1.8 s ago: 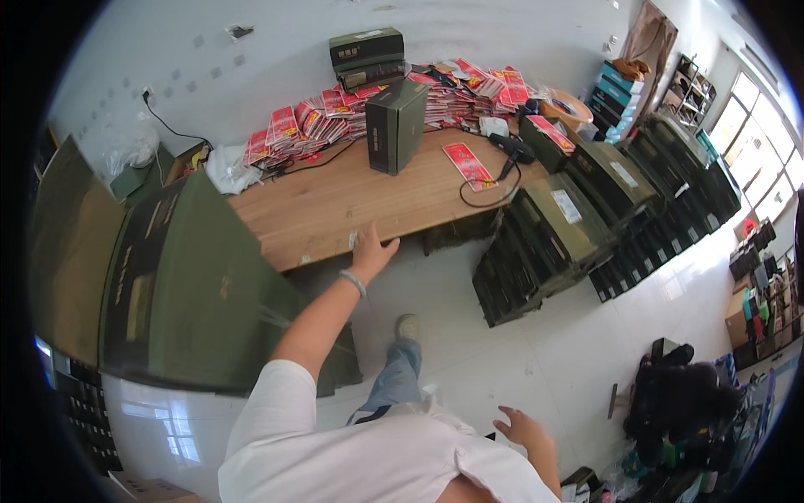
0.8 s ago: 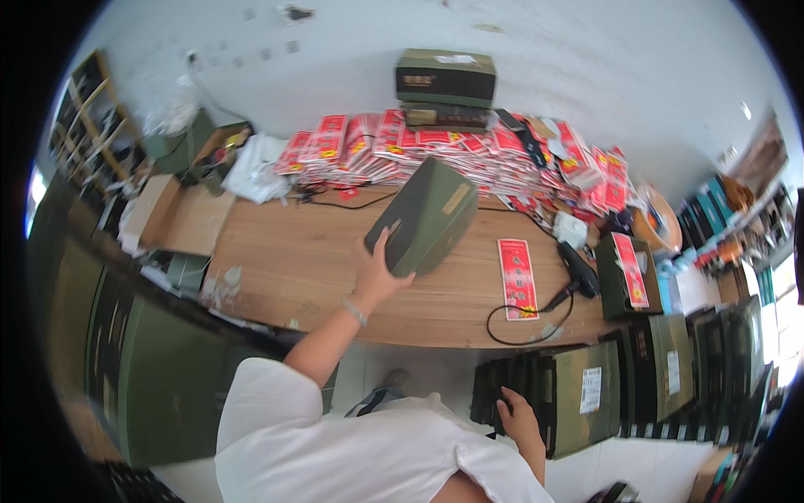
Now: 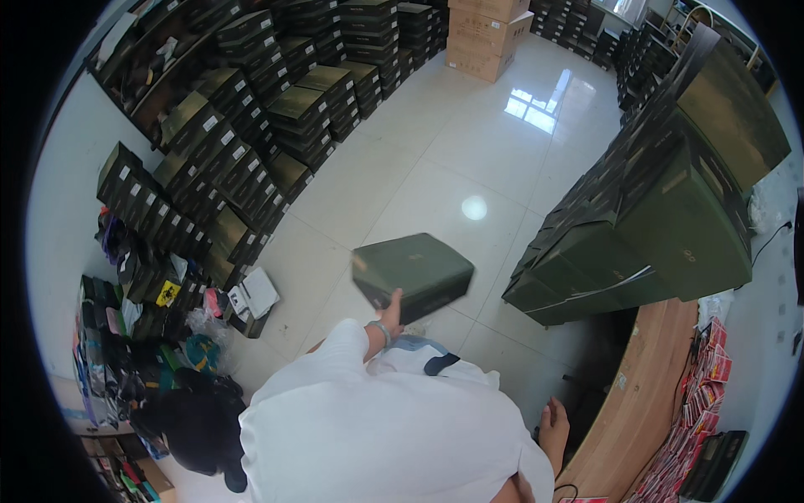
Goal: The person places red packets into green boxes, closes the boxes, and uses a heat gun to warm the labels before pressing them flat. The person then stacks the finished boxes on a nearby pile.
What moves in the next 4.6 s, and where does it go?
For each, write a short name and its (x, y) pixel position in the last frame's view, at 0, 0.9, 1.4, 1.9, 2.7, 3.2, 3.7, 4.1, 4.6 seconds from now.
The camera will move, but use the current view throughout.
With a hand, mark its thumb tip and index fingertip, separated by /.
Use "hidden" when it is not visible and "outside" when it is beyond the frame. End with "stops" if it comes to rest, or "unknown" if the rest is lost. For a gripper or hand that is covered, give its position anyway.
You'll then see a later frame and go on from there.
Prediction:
green shoe box: (412, 275) (320, 219) (320, 219) hidden hidden hidden hidden hidden hidden
green shoe box: (688, 220) (688, 220) (689, 221) (674, 386) (648, 416) (635, 401) (650, 408) (656, 400) (658, 381)
left hand: (398, 289)/(384, 307) (550, 242)/(555, 231) (653, 209)/(642, 188) (662, 316)/(651, 336) (651, 353)/(635, 358) (655, 346)/(635, 359) (646, 352)/(636, 354) (630, 344)/(631, 339) (630, 317)/(632, 310)
right hand: (546, 410)/(552, 400) (591, 391)/(595, 389) (731, 288)/(721, 279) (669, 446)/(675, 433) (640, 442)/(639, 446) (599, 448)/(593, 439) (630, 464)/(634, 454) (671, 410)/(676, 421) (652, 414)/(657, 423)

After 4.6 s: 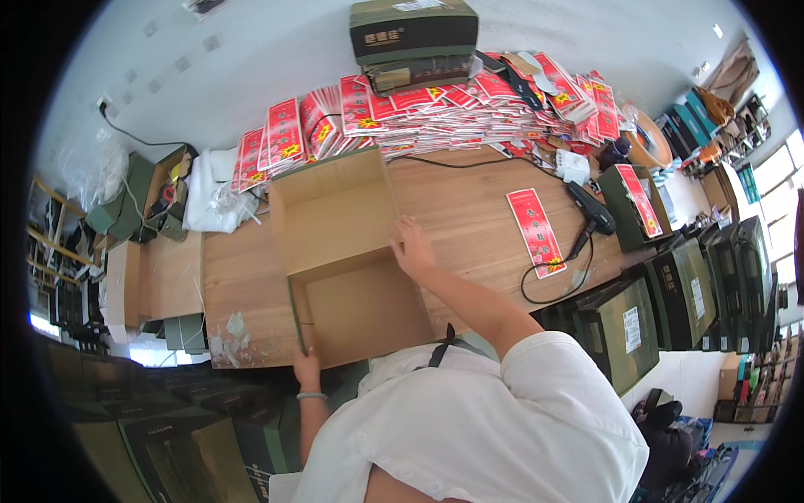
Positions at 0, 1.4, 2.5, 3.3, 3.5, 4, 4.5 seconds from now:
green shoe box: (349, 270) (328, 272) (303, 271) (332, 266) stops
green shoe box with white shipping label: (618, 333) (618, 333) (618, 333) (598, 335) (607, 337) (594, 305) (466, 237)
red packet: (536, 233) (520, 202) (536, 78) stops
left hand: (310, 348)/(300, 344) (363, 332)/(351, 324) (351, 327)/(343, 311) (552, 312)/(547, 302) (597, 312)/(584, 296) (558, 301)/(538, 291) (485, 310)/(487, 320)
right hand: (391, 244)/(397, 222) (530, 224)/(537, 224) (554, 292)/(571, 279) (608, 385)/(599, 379) (605, 387)/(598, 380) (621, 363)/(620, 349) (544, 216)/(541, 209)

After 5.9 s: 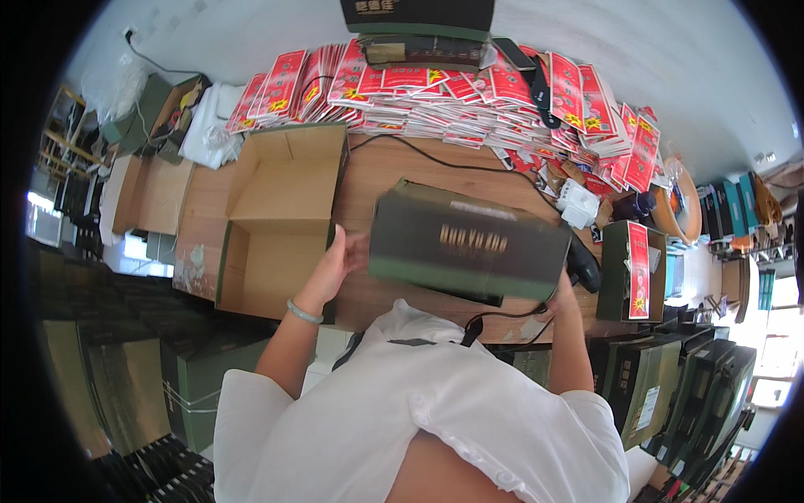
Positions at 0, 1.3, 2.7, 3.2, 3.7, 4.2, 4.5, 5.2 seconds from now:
green shoe box with white shipping label: (467, 245) (463, 198) (449, 188) stops
white patterned tissue paper: hidden (473, 196) (261, 241) (242, 198) (183, 207) (218, 229) (253, 220) (252, 222)
left hand: (338, 227)/(372, 236) (388, 281)/(384, 280) (227, 249)/(238, 246) (238, 263)/(249, 266) (227, 242)/(242, 233) (239, 251)/(244, 256) (261, 251)/(259, 255) (288, 282)/(278, 257)
right hand: (560, 247)/(533, 249) (519, 148)/(518, 157) (383, 94)/(399, 100) (350, 107)/(363, 113) (304, 265)/(314, 253) (307, 293)/(310, 250) (328, 299)/(324, 275) (323, 304)/(322, 268)

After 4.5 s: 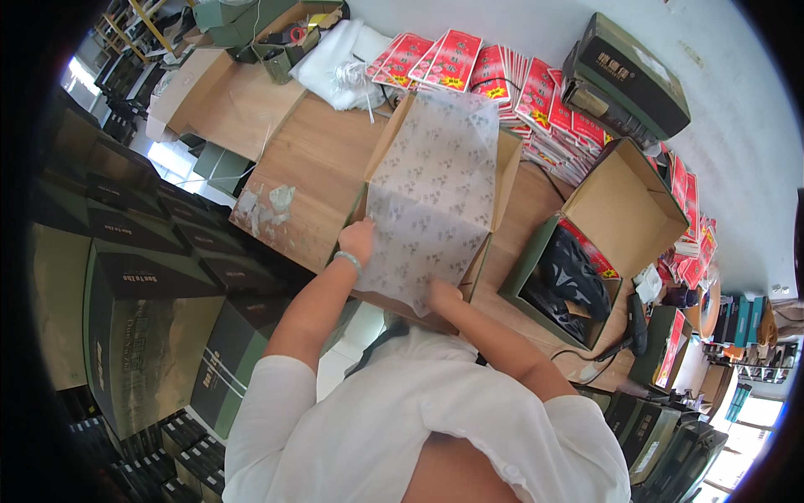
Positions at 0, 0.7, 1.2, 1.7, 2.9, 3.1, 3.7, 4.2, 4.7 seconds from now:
green shoe box: (431, 214) (431, 214) (431, 214) (431, 214) (451, 217) (479, 222) (469, 240) (445, 238) (450, 233)
white patterned tissue paper: (431, 201) (426, 209) (424, 211) (423, 210) (452, 176) stops
black sneaker: (575, 274) (575, 274) (575, 274) (575, 274) (568, 270) (565, 263) (453, 237) (426, 238) (427, 235)
left hand: (373, 224)/(365, 226) (388, 267)/(387, 237) (376, 303)/(387, 250) (373, 299)/(386, 251) (354, 249)/(342, 235) (370, 244)/(359, 226) (373, 263)/(365, 247) (375, 267)/(367, 257) (376, 269)/(368, 257)
right hand: (431, 299)/(430, 272) (428, 303)/(437, 266) (427, 316)/(430, 271) (422, 302)/(433, 272) (574, 303)/(606, 271) (580, 297)/(597, 270) (505, 263)/(513, 224) (473, 257)/(468, 223) (464, 252)/(461, 216)

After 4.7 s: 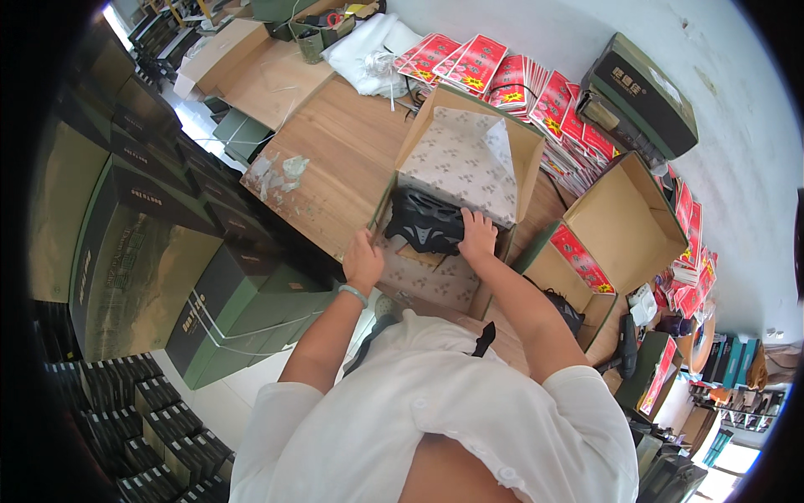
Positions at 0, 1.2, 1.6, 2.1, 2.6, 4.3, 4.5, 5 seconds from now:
black sneaker: (428, 223) (447, 222) stops
black sneaker: (563, 313) (565, 271) (411, 263) (422, 269) (425, 285) stops
red packet: (580, 259) (580, 259) (580, 259) (580, 259) (578, 258) (442, 240) stops
left hand: (374, 247)/(368, 234) (367, 241)/(362, 228) (344, 234)/(349, 224) (386, 247)/(386, 239) (380, 244)/(381, 236) (381, 250)/(384, 237) (379, 248)/(382, 235) (382, 248)/(382, 230)
right hand: (463, 245)/(465, 210) (567, 312)/(593, 290) (438, 298)/(447, 264) (428, 295)/(435, 263) (567, 281)/(590, 264) (555, 260)/(563, 245) (556, 260)/(560, 252) (492, 223)/(492, 219)

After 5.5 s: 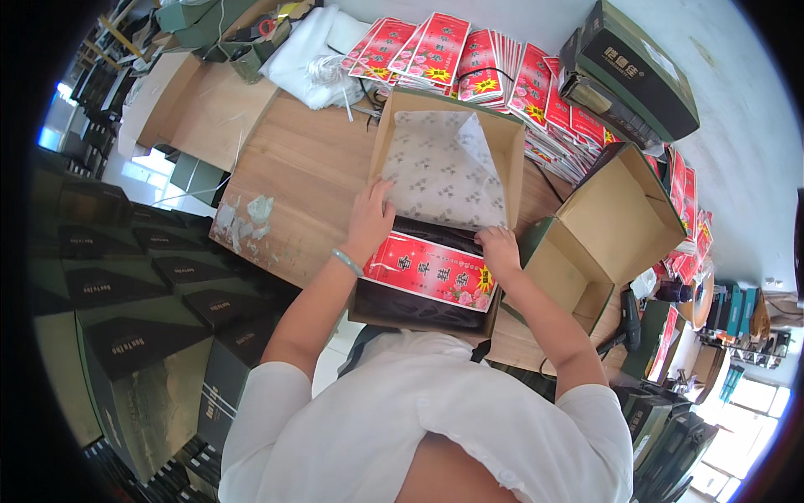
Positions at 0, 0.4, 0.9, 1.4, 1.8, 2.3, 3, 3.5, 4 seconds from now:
green shoe box: (437, 224) (437, 224) (437, 224) (437, 224) (437, 224) (437, 224) (437, 224) (435, 220) (423, 215)
white patterned tissue paper: (443, 174) (439, 169) (450, 187) (435, 292) (433, 310) (430, 303) (431, 286) (423, 285) (423, 285)
left hand: (388, 203)/(389, 184) (409, 181)/(392, 160) (410, 176)/(414, 174) (359, 314)/(357, 302) (348, 343)/(355, 335) (398, 327)/(391, 314) (406, 321)/(386, 314) (350, 295)/(343, 288) (316, 289)/(323, 276)
right hand: (476, 242)/(478, 238) (480, 197)/(491, 189) (502, 170)/(501, 172) (500, 310)/(495, 310) (486, 333)/(485, 331) (436, 339)/(441, 321) (448, 342)/(462, 327) (505, 230)/(512, 225) (496, 218)/(492, 215)

